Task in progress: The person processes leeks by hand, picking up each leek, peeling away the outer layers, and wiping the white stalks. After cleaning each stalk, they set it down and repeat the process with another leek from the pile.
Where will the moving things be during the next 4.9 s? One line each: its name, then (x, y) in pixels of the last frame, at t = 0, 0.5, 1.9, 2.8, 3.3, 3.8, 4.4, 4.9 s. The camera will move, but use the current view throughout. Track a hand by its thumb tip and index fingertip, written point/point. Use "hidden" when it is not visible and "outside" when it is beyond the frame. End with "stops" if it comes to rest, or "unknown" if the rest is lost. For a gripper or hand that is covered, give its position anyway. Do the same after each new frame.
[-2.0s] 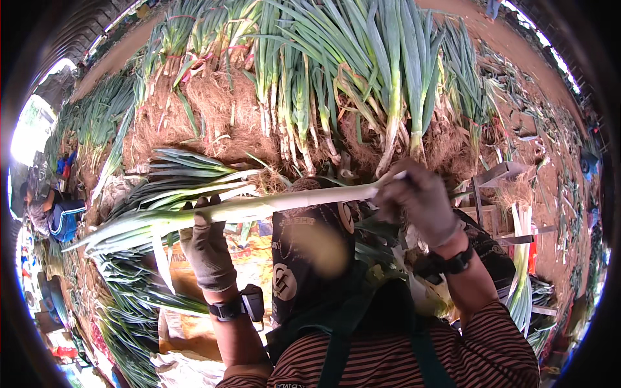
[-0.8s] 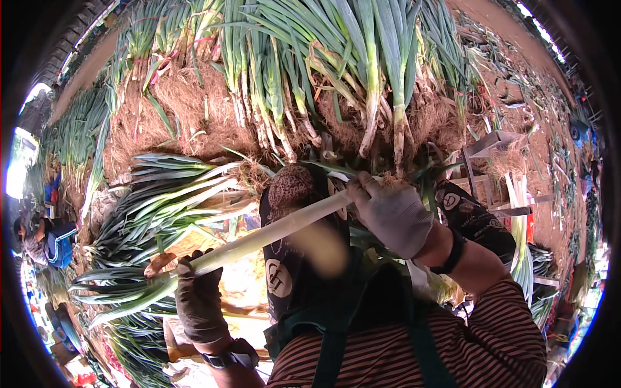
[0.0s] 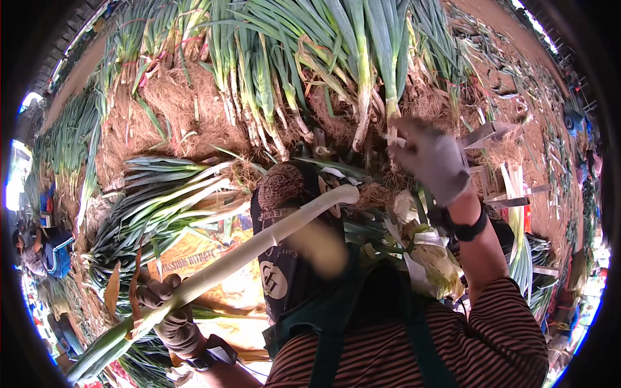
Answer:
slender leek: (209, 278) (206, 288) (206, 186) (240, 162) hidden hidden hidden hidden
thick leafy leek: (391, 82) (391, 82) (391, 82) (388, 72) (311, 116) (250, 144) (208, 124) (324, 24)
left hand: (166, 317)/(156, 299) (179, 300)/(164, 308) (170, 182)/(168, 169) (227, 106)/(226, 105) (337, 163)/(332, 154) (245, 165)/(253, 157) (222, 148)/(188, 99) (345, 190)/(346, 182)
right hand: (393, 149)/(394, 128) (337, 205)/(344, 193) (390, 184)/(393, 179) (371, 170)/(375, 165) (356, 181)/(349, 162) (385, 148)/(380, 150) (397, 179)/(392, 136) (378, 211)/(375, 176)

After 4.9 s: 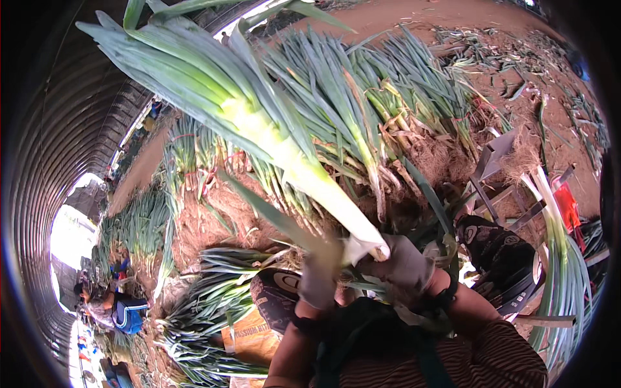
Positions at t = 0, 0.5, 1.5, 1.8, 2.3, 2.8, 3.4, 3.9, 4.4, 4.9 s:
thick leafy leek: (286, 160) (276, 184) (273, 192) (272, 197) (262, 202) (248, 218) (219, 264) (256, 265) (256, 276) (243, 292)
left hand: (342, 260)/(343, 254) (298, 210)/(316, 212) (269, 199)/(283, 197) (275, 213)/(280, 202) (318, 220)/(309, 210) (324, 236)/(323, 228) (372, 260)/(375, 258) (213, 246)/(227, 243) (225, 256)/(237, 254) (207, 278)/(214, 280)
right hand: (363, 271)/(360, 246) (372, 282)/(367, 267) (368, 306)/(357, 297) (369, 312)/(358, 306) (374, 294)/(367, 283) (373, 307)/(366, 292) (368, 306)/(368, 285) (342, 297)/(349, 269) (302, 298)/(311, 301) (435, 272)/(441, 278)

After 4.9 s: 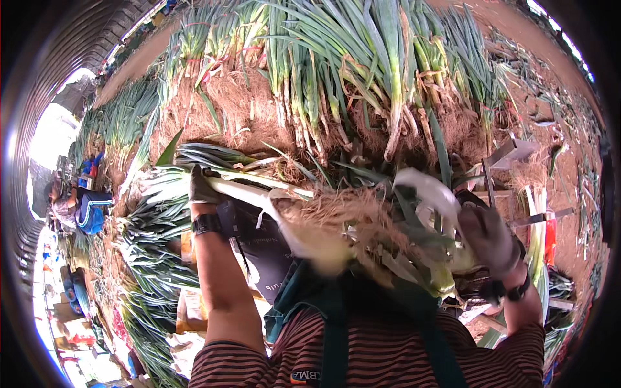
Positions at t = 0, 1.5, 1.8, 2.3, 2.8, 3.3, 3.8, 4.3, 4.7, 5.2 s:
thick leafy leek: (228, 188) (254, 160) (236, 175) (238, 184) (225, 184) (223, 189) (221, 194) (223, 198) (219, 200) (219, 203)
left hand: (194, 163)/(202, 166) (245, 161)/(242, 155) (234, 177)/(230, 171) (221, 181)/(227, 177) (211, 180)/(208, 177) (213, 183)/(207, 177) (208, 195)/(201, 185) (208, 203)/(191, 188) (210, 206)/(190, 189) (208, 218)/(186, 194)
right hand: (460, 220)/(461, 229) (427, 199)/(435, 172) (338, 174)/(341, 146) (425, 102)/(420, 109) (338, 162)/(339, 153) (352, 157)/(353, 152) (349, 171)/(355, 157) (410, 136)/(418, 133) (332, 170)/(336, 166) (346, 149)/(344, 149)

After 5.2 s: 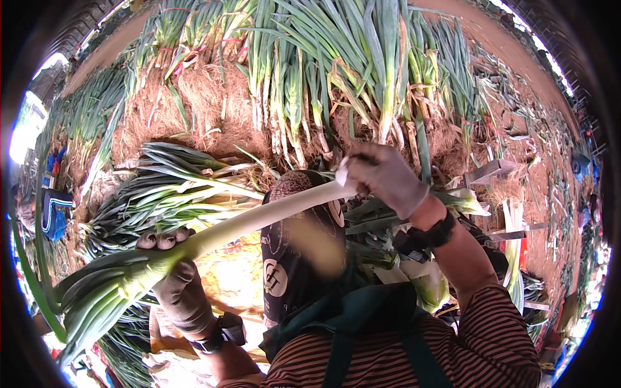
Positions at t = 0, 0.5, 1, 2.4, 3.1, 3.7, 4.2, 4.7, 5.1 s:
thick leafy leek: (194, 246) (198, 247) (204, 242) (202, 247) (201, 268) (252, 319) (110, 253) (190, 323) hidden
left hand: (184, 268)/(150, 235) (168, 271)/(149, 255) (170, 250)/(174, 234) (162, 264)/(151, 237) (177, 258)/(164, 268) (221, 346)/(214, 346) (61, 274)/(64, 256) (183, 326)/(186, 328) (189, 160)/(191, 151)
right hand: (344, 171)/(340, 169) (354, 193)/(363, 165) (339, 211)/(341, 187) (340, 214)/(342, 200) (333, 205)/(337, 199) (377, 173)/(375, 169) (378, 179)/(381, 172) (402, 206)/(410, 202) (388, 157)/(396, 158)

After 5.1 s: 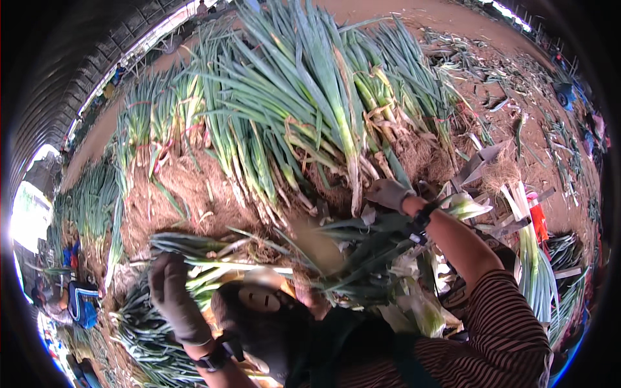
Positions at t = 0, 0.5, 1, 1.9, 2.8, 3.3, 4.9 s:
leek with curved white stalk: (343, 131) (342, 124) (314, 163) (224, 235) (235, 157) (249, 169) (232, 312)
left hand: (178, 269)/(178, 261) (279, 191)/(284, 190) (316, 193)/(323, 193) (224, 245)/(245, 219) (305, 229)/(305, 213) (286, 227)/(299, 218) (149, 323)/(175, 243)
right hand: (367, 197)/(377, 193) (346, 169)/(353, 169) (360, 254)/(360, 224) (376, 231)/(375, 226) (362, 267)/(363, 236) (375, 276)/(362, 261) (371, 299)/(358, 289)

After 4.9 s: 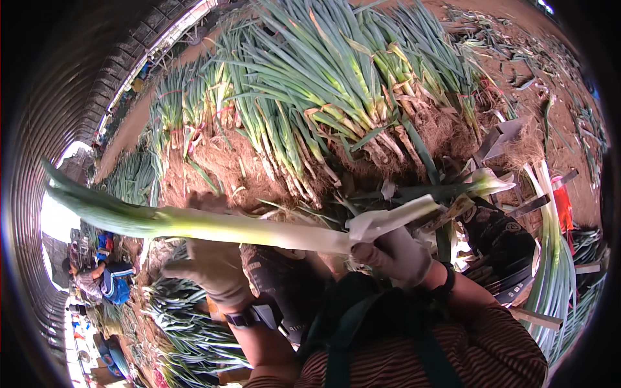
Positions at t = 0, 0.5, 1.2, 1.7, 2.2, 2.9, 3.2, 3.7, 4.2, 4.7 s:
leek with curved white stalk: (218, 227) (247, 228) (254, 243) (259, 248) (251, 237) (243, 250) (237, 252) (239, 254) (225, 259) (226, 263)
left hand: (166, 261)/(196, 200) (192, 215)/(210, 211) (213, 218)/(228, 222) (208, 217)/(222, 221) (218, 243)/(229, 230) (220, 260)/(214, 245) (214, 261)/(211, 248) (213, 253)/(215, 248) (208, 258)/(204, 248) (212, 264)/(208, 259)
right hand: (360, 252)/(354, 246) (300, 270)/(292, 211) (342, 286)/(358, 286) (414, 312)/(408, 290) (363, 229)/(364, 192) (330, 228)/(330, 219) (334, 238)/(331, 231) (443, 218)/(436, 207) (304, 241)/(298, 221) (311, 240)/(311, 234)

